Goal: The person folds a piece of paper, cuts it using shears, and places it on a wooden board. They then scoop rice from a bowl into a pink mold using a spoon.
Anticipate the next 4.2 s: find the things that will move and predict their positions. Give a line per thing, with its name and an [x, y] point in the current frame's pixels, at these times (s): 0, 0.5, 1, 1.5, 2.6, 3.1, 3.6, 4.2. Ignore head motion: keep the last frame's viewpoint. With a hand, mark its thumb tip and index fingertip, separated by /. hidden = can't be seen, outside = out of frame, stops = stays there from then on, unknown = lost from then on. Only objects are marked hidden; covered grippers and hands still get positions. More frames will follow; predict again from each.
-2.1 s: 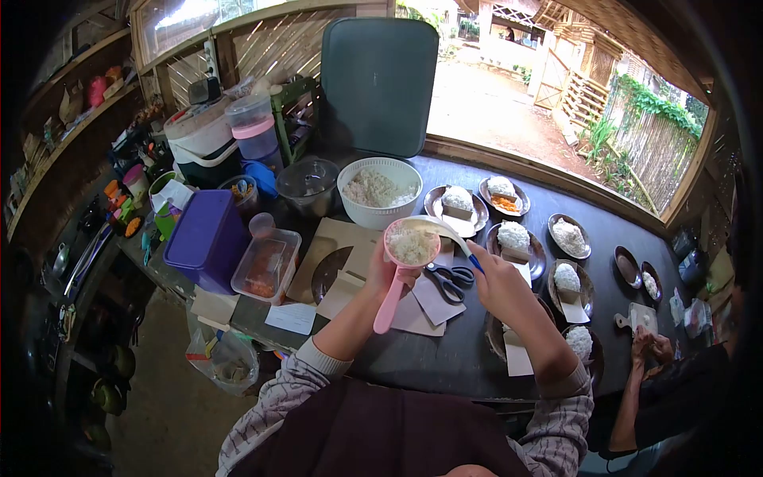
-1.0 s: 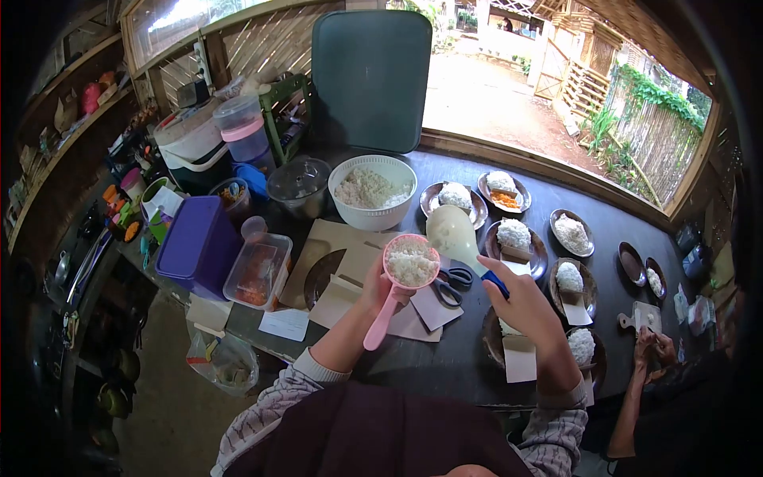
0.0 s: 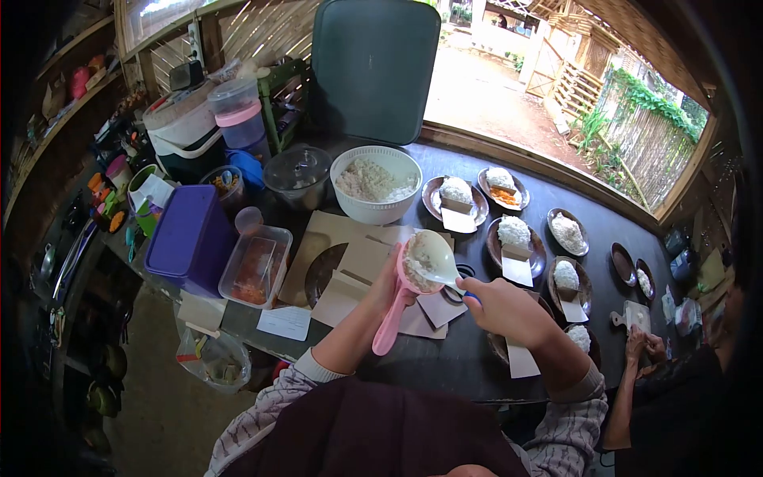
pink rice mold with handle: [417, 268] [410, 261] [415, 264] [417, 267] [414, 270] [407, 263] [400, 255] [397, 256]
white rice spoon with blue handle: [453, 281] [458, 251] [452, 243] [446, 253] [447, 294] [442, 287] [449, 277] [429, 277]
left hand: [398, 240]/[430, 249] [385, 236]/[420, 241] [388, 236]/[427, 244] [392, 238]/[429, 249] [396, 239]/[421, 251] [385, 234]/[419, 239] [370, 231]/[407, 235] [374, 232]/[401, 236]
right hand: [472, 300]/[467, 285] [485, 281]/[484, 259] [475, 270]/[476, 249] [462, 278]/[464, 258] [463, 301]/[447, 288] [462, 297]/[448, 283] [469, 281]/[451, 276] [439, 279]/[431, 267]

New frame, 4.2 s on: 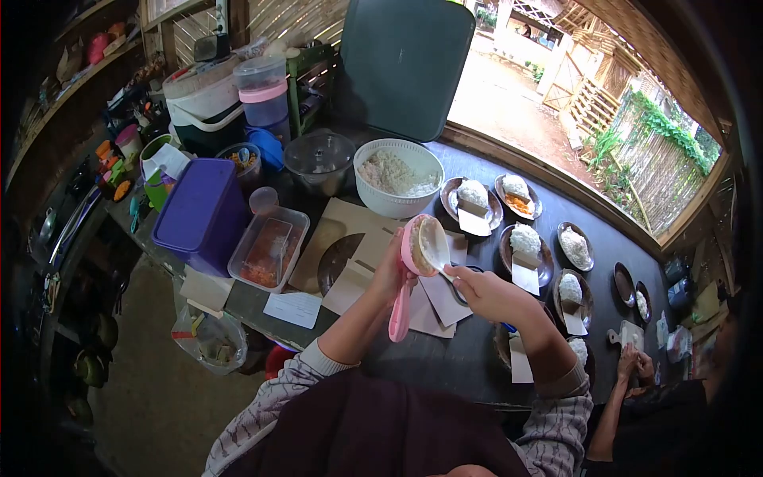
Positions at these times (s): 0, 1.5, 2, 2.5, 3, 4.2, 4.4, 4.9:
pink rice mold with handle: [417, 252] [429, 260] stops
white rice spoon with blue handle: [448, 275] [455, 285] [462, 258] [456, 279] [462, 284] [443, 288] [469, 288] [443, 289]
left hand: [398, 225]/[424, 232] [405, 226]/[439, 232] [396, 225]/[427, 228] [409, 231]/[433, 241] stops
right hand: [458, 278]/[450, 266] [469, 293]/[461, 282] [481, 272]/[467, 256] [469, 290]/[459, 275] [478, 293]/[467, 278] [451, 301]/[442, 281] [481, 298]/[461, 282] [449, 302]/[441, 284]

